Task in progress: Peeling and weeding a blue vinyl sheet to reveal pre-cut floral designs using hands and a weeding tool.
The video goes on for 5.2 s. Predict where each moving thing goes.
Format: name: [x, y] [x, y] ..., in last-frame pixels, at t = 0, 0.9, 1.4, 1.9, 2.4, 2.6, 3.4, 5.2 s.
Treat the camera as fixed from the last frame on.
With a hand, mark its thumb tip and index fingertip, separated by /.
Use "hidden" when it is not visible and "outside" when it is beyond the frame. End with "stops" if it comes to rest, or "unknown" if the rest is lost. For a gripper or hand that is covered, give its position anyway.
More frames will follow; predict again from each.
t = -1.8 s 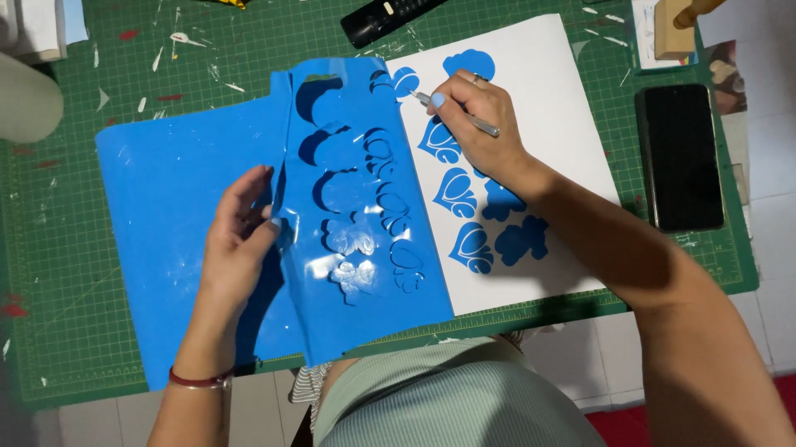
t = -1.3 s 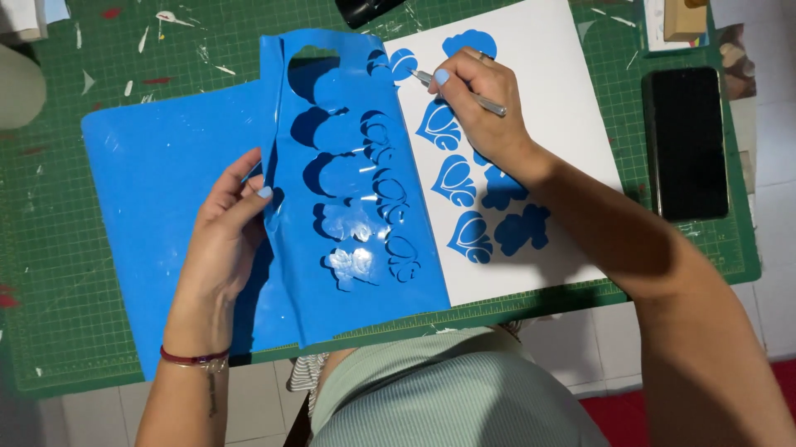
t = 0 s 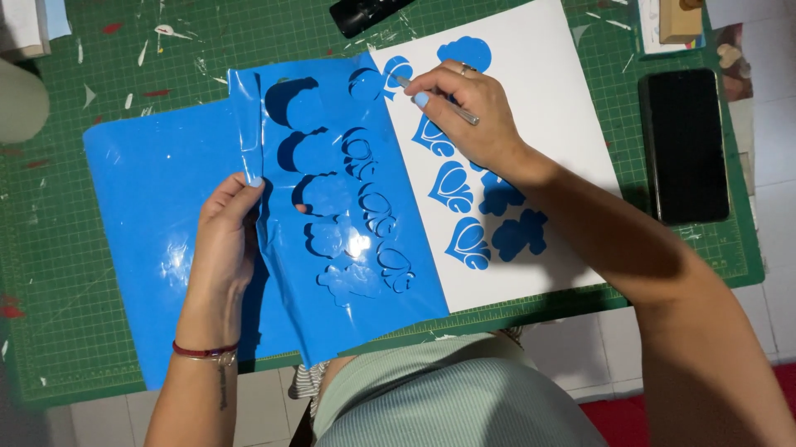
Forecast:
blue vinyl sheet with cut-outs: [336, 205] [333, 208] [331, 209] [327, 211] [323, 213] [321, 213] [320, 211] [298, 233]
left hand: [263, 180]/[270, 181] [260, 184]/[264, 187] [260, 185]/[265, 186] [255, 190]/[258, 193] [248, 191]/[253, 194] [247, 191]/[255, 189] [242, 188]/[247, 186] [229, 174]/[217, 152]
right hand: [423, 95]/[407, 90] [425, 90]/[402, 86] [426, 87]/[401, 88] [431, 88]/[404, 91] [421, 95]/[397, 95] [428, 89]/[403, 93] [452, 91]/[426, 76] [251, 102]/[185, 111]

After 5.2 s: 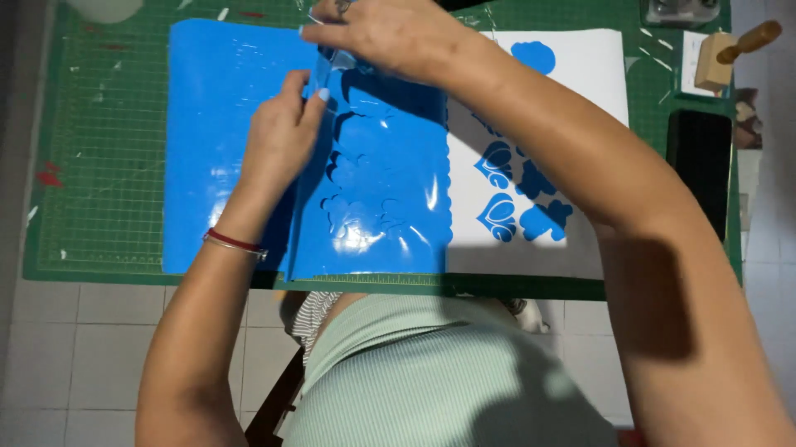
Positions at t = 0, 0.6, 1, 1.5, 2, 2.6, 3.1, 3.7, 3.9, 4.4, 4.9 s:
blue vinyl sheet with cut-outs: [361, 168] [376, 160] [384, 162] [388, 161] [388, 164] [402, 153] [408, 154] [412, 155] stops
left hand: [322, 93]/[311, 74] [358, 165]/[351, 129] [389, 190]/[358, 129] [381, 187]/[364, 125] [381, 185]/[364, 121] [388, 155]/[373, 118] [410, 179]/[388, 124] [408, 175]/[390, 121] [413, 178]/[395, 122] [435, 160]/[397, 109] [425, 123]/[412, 130]
right hand: [358, 37]/[305, 25] [400, 11]/[395, 11] [399, 24]/[403, 14] [411, 45]/[360, 2] [401, 40]/[384, 29] [418, 35]/[405, 22] [421, 58]/[409, 40] [433, 44]/[423, 42] [431, 39]/[403, 20] [418, 64]/[408, 34] [421, 64]/[404, 38]

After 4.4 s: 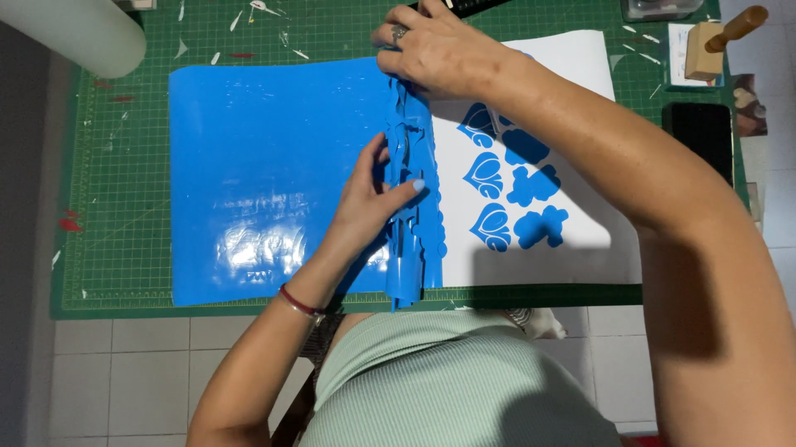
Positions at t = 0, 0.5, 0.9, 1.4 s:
blue vinyl sheet with cut-outs: [407, 178] [404, 175] [397, 163] [393, 161]
silver weeding tool: [490, 108] [490, 108] [490, 108] [497, 81]
left hand: [419, 181]/[381, 134] [409, 145]/[397, 153] [392, 149]/[363, 150] [387, 150]/[388, 113]
right hand: [400, 88]/[387, 61] [402, 88]/[383, 65] [488, 53]/[494, 52] [500, 71]/[501, 83]

